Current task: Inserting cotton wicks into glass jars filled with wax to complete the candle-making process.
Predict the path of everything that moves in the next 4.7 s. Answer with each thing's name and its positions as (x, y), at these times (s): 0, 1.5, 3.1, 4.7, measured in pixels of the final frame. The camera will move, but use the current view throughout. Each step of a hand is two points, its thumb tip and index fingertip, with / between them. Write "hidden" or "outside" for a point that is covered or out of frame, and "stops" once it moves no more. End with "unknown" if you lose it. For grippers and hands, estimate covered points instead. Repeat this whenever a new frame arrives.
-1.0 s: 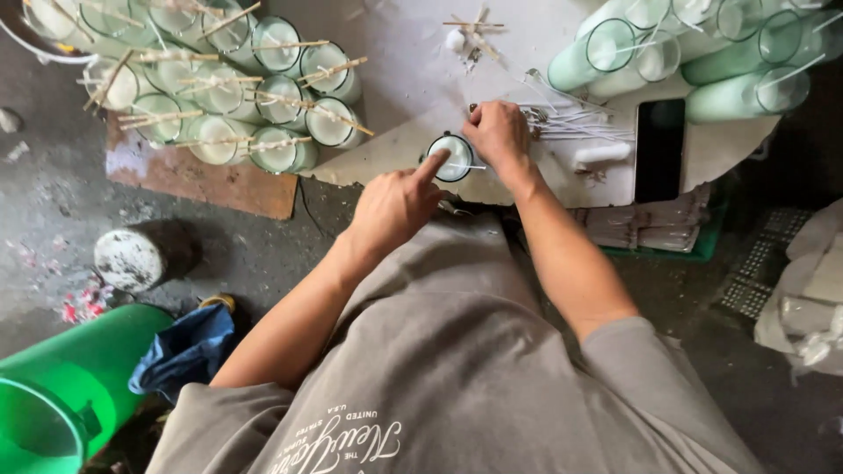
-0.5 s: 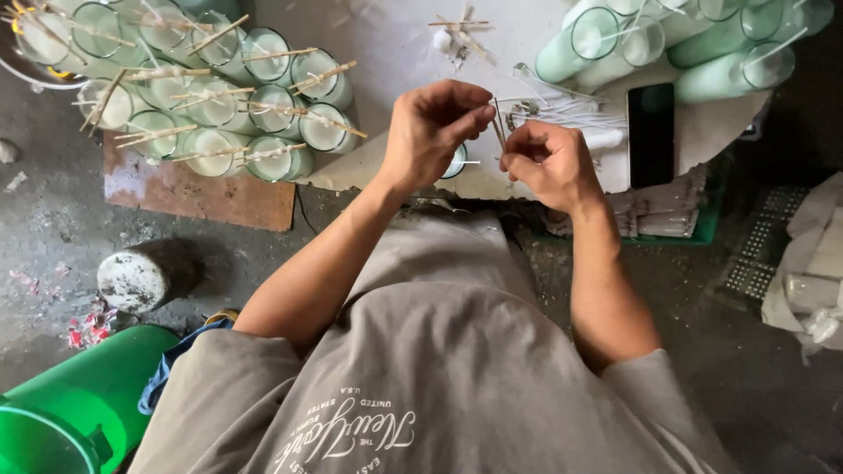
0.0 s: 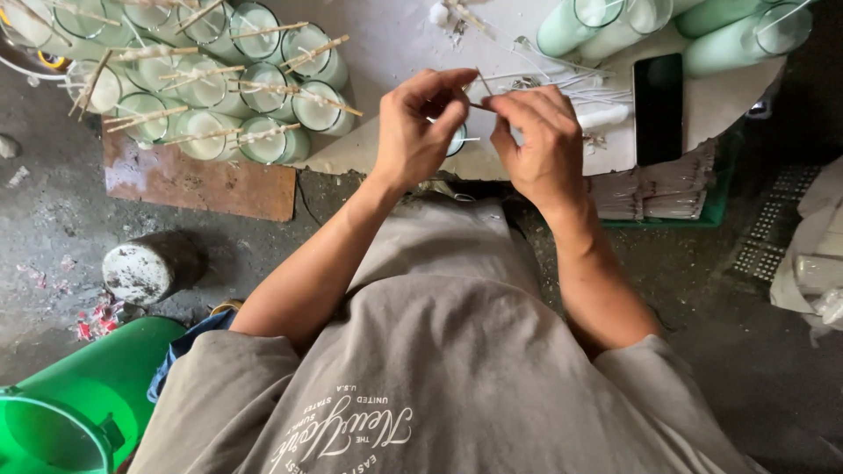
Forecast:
thin wooden wick-holder stick: (482, 103) (422, 126) (307, 145) (307, 145)
left hand: (460, 101)/(477, 78) (423, 126)/(402, 119) (407, 198)/(402, 192) unknown
right hand: (495, 113)/(491, 100) (456, 120)/(454, 114) (476, 32)/(475, 11) (495, 43)/(499, 41)

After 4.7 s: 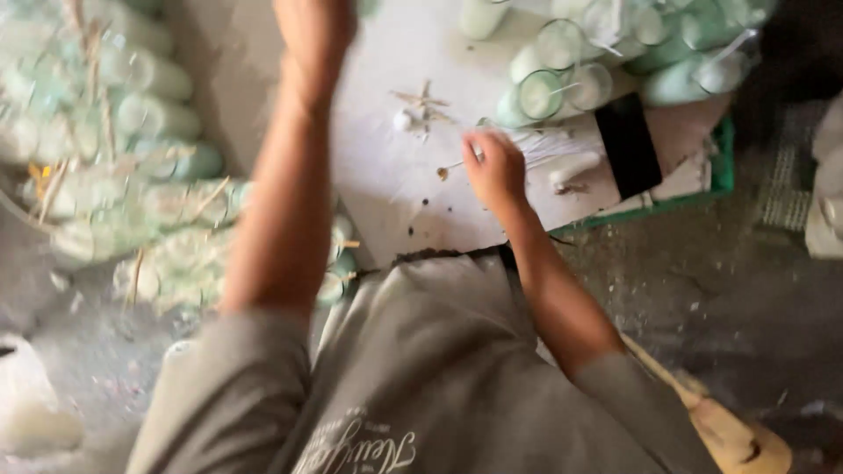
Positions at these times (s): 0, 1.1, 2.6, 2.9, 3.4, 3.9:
thin wooden wick-holder stick: hidden hidden (427, 206) (439, 192) (447, 174) (426, 203)
right hand: (465, 146)/(468, 143) (416, 90)/(415, 98) (460, 182)/(468, 178) (458, 193)/(458, 187) (462, 175)/(462, 169) (478, 146)/(490, 141)

